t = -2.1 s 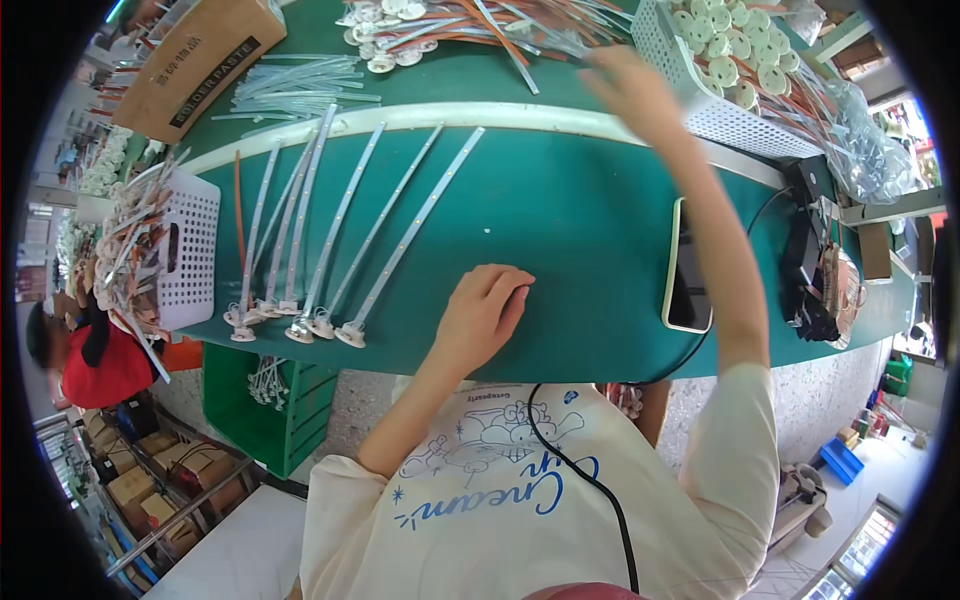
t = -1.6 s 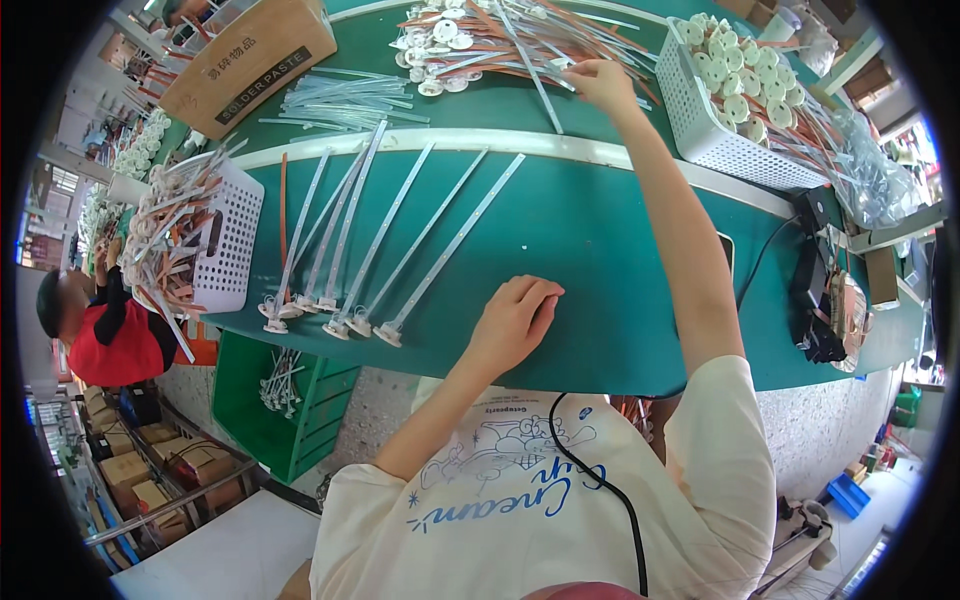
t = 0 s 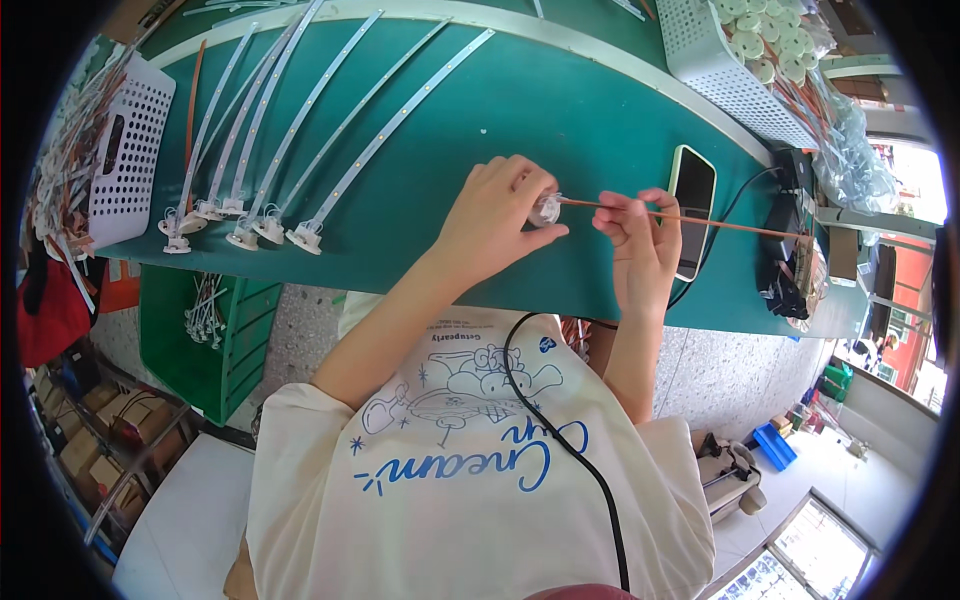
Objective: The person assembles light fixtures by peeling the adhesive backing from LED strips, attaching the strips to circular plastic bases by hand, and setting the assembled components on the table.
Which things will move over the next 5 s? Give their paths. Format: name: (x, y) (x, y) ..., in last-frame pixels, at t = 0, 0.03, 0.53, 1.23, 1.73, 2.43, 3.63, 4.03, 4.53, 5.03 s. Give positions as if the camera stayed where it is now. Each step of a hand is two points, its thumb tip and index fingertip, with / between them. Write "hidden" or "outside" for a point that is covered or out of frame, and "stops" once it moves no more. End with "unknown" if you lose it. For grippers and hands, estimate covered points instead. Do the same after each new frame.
LED strip with round white base: (675, 217) (672, 219) (701, 233) (686, 193) (678, 195) (677, 182) (659, 180) (639, 178) (620, 173) (645, 178)
left hand: (550, 229)/(554, 189) (552, 230)/(558, 189) (544, 222)/(565, 170) (550, 221)/(568, 170) (551, 218)/(566, 170) (552, 219)/(568, 170) (502, 279)/(512, 253) (423, 338)/(420, 334) (428, 330)/(435, 323) (445, 314)/(460, 312)
right hand: (649, 203)/(634, 191) (643, 204)/(632, 190) (625, 195)/(599, 185) (580, 189)/(582, 180) (582, 190)/(583, 183) (576, 194)/(585, 188) (585, 188)/(593, 184) (582, 185)/(586, 180) (562, 183)/(567, 177) (581, 186)/(584, 181)

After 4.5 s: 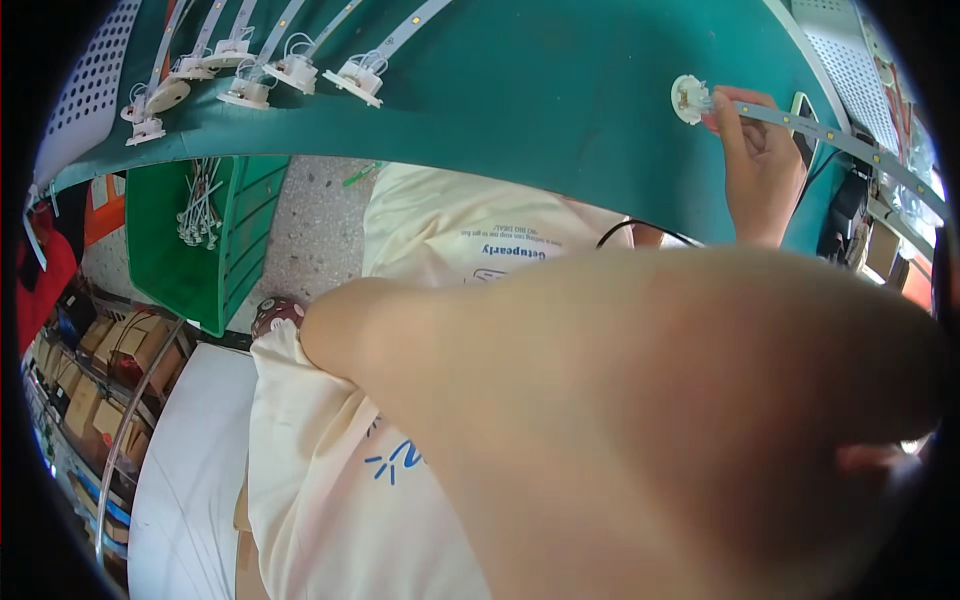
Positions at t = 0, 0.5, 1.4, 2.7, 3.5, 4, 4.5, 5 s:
LED strip with round white base: (825, 133) (838, 150) (843, 155) outside stops
LED strip with round white base: hidden hidden hidden hidden (815, 111) (808, 75) (819, 78) (832, 101)
left hand: (601, 231)/(641, 230) (634, 214)/(678, 222) (588, 243)/(642, 256) (506, 77)/outside (702, 46)/outside (663, 15)/outside (668, 48)/outside (672, 55)/(675, 13)
right hand: (718, 96)/(718, 91) (733, 107)/(732, 103) (727, 102)/(726, 97) outside (916, 235)/(916, 211) (760, 39)/(740, 31) (740, 32)/(747, 31) (725, 29)/(732, 35)

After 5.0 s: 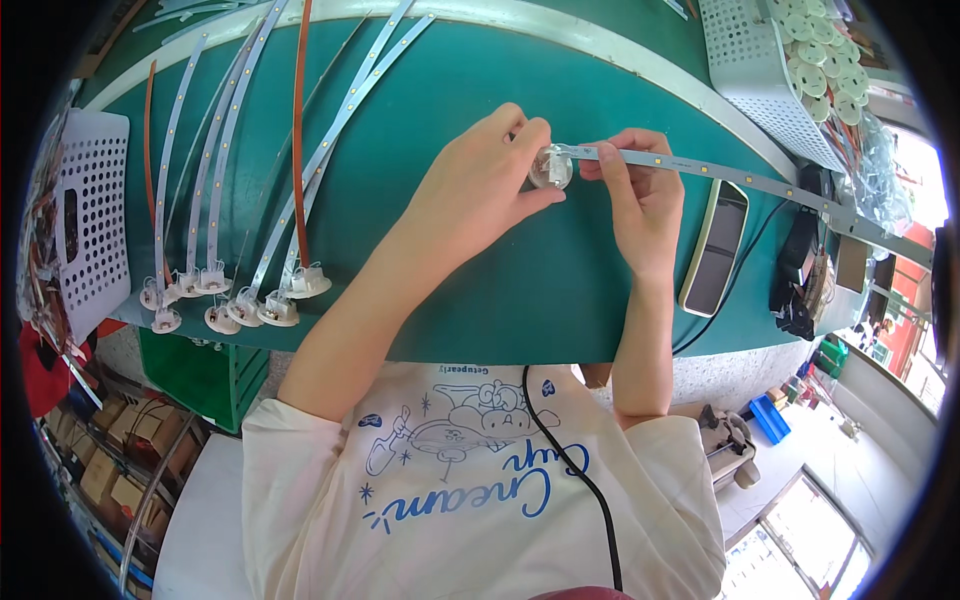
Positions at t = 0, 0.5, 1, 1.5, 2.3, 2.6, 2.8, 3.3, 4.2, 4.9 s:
LED strip with round white base: (727, 174) (739, 181) (744, 143) (747, 213) (711, 148) (719, 148) (715, 131) (662, 100) (300, 79) (300, 79)
left hand: (552, 196)/(546, 153) (559, 186)/(541, 150) (565, 185)/(553, 147) (572, 172)/(563, 148) (573, 149)/(560, 130) (568, 156)/(552, 134) (569, 162)/(555, 134) (550, 141)/(538, 85) (455, 234)/(449, 215) (444, 200)/(428, 169)
right hand: (599, 146)/(610, 145) (596, 159)/(613, 161) (593, 150)/(613, 151) (611, 155)/(630, 159) (602, 139)/(623, 143) (595, 141)/(615, 145) (596, 136)/(613, 138) (580, 124)/(600, 120) (328, 38)/(346, 55) unknown

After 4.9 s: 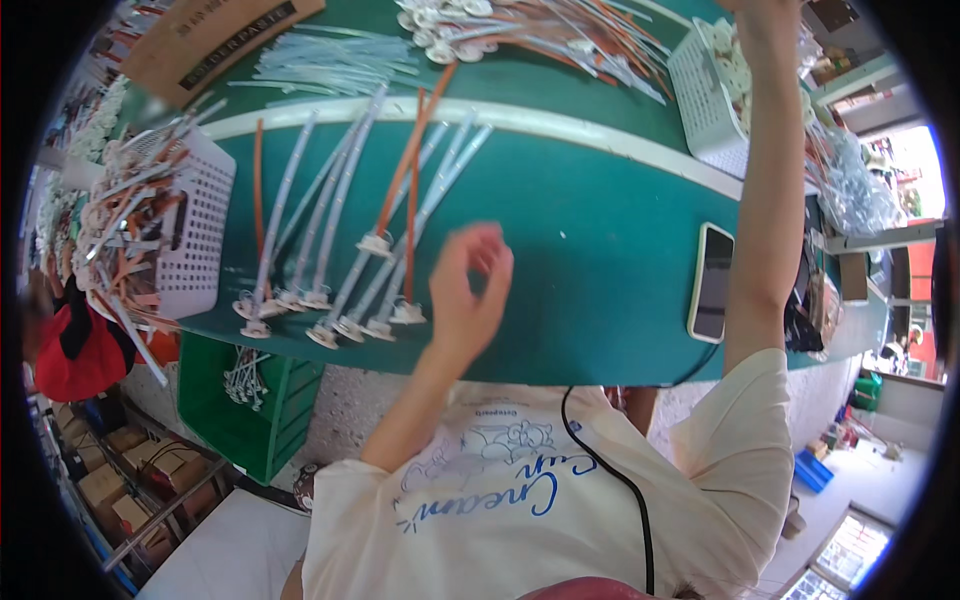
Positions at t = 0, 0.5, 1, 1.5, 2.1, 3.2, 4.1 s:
LED strip with round white base: hidden (631, 165) (668, 181) (682, 186) (681, 188) (669, 188) (684, 189)
left hand: (504, 254)/(494, 230) (593, 195)/(594, 182) (572, 242)/(569, 197) (568, 235)/(569, 194) (571, 249)/(564, 215) (589, 239)/(565, 208) (593, 238)/(572, 208)
right hand: outside (654, 155)/(657, 139) (626, 184)/(619, 186) (618, 191)/(618, 181) (612, 202)/(602, 195) (600, 208)/(611, 204) (601, 212)/(609, 210)

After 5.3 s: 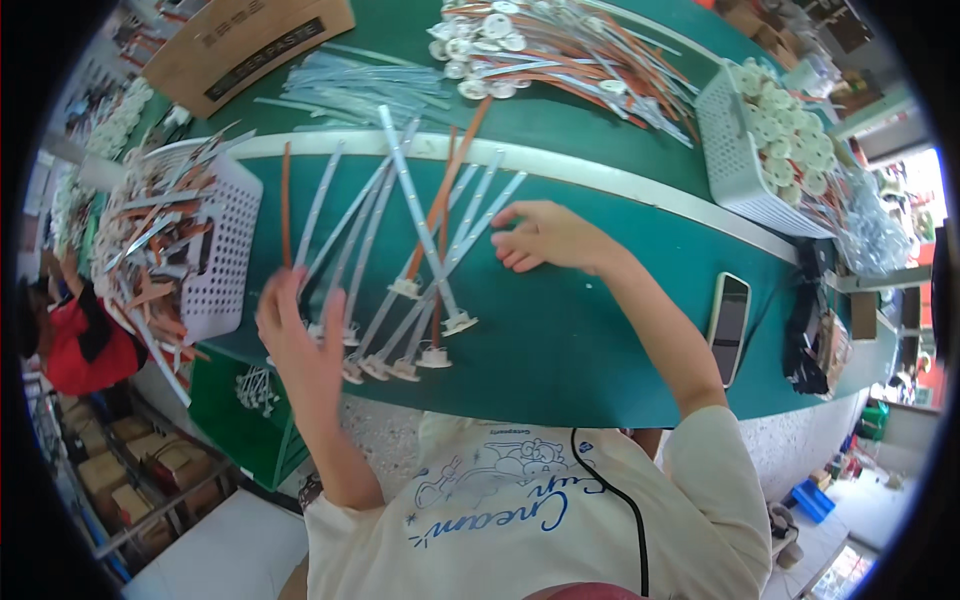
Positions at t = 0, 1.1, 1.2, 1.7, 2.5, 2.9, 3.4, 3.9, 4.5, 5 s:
LED strip with round white base: (417, 214) (417, 214) (417, 214) (369, 229) (393, 212) stops
LED strip with round white base: hidden hidden (620, 32) (668, 31) (686, 247) (724, 233) (717, 238) (716, 239) (715, 237) (711, 225)
bunch of LED strips with round bases: (367, 255) (315, 239) (314, 263) stops
left hand: (331, 294)/(299, 269) (367, 329)/(349, 296) (418, 366)/(414, 339) (484, 335)/(480, 296) (627, 311)/(642, 267) (614, 298)/(616, 271) (608, 289)/(603, 261) stops
right hand: (494, 232)/(494, 227) (615, 65)/(619, 59) (630, 63)/(631, 62) (706, 60)/(702, 46) (685, 245)/(704, 230) (647, 252)/(640, 250) (637, 259)/(634, 250) (632, 262)/(629, 252) (629, 265)/(627, 258) (626, 266)/(628, 258)

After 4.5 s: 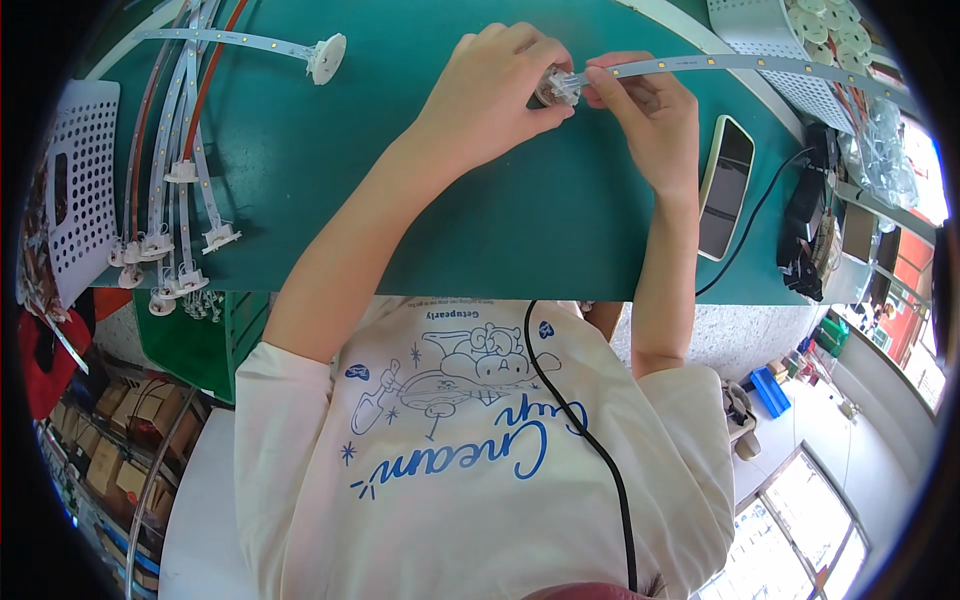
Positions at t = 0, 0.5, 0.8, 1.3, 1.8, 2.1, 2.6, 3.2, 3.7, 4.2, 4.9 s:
LED strip with round white base: (727, 61) (728, 41) (724, 35) (734, 30) (742, 76) (741, 67) (743, 82) (746, 52) (760, 45) outside (149, 103)
left hand: (562, 108)/(560, 72) (568, 101)/(558, 63) (572, 101)/(564, 63) (573, 94)/(560, 62) (573, 99)/(563, 64) (571, 97)/(560, 64) (574, 96)/(564, 61) (571, 90)/(559, 60) (575, 111)/(575, 53) (239, 155)/(225, 121) (258, 106)/(200, 56)
right hand: (595, 73)/(593, 66) (590, 72)/(595, 64) (591, 72)/(597, 64) (588, 68)/(597, 61) (600, 75)/(606, 67) (599, 72)/(602, 59) (598, 73)/(605, 65) (591, 73)/(593, 60) (586, 75)/(588, 63) outside unknown

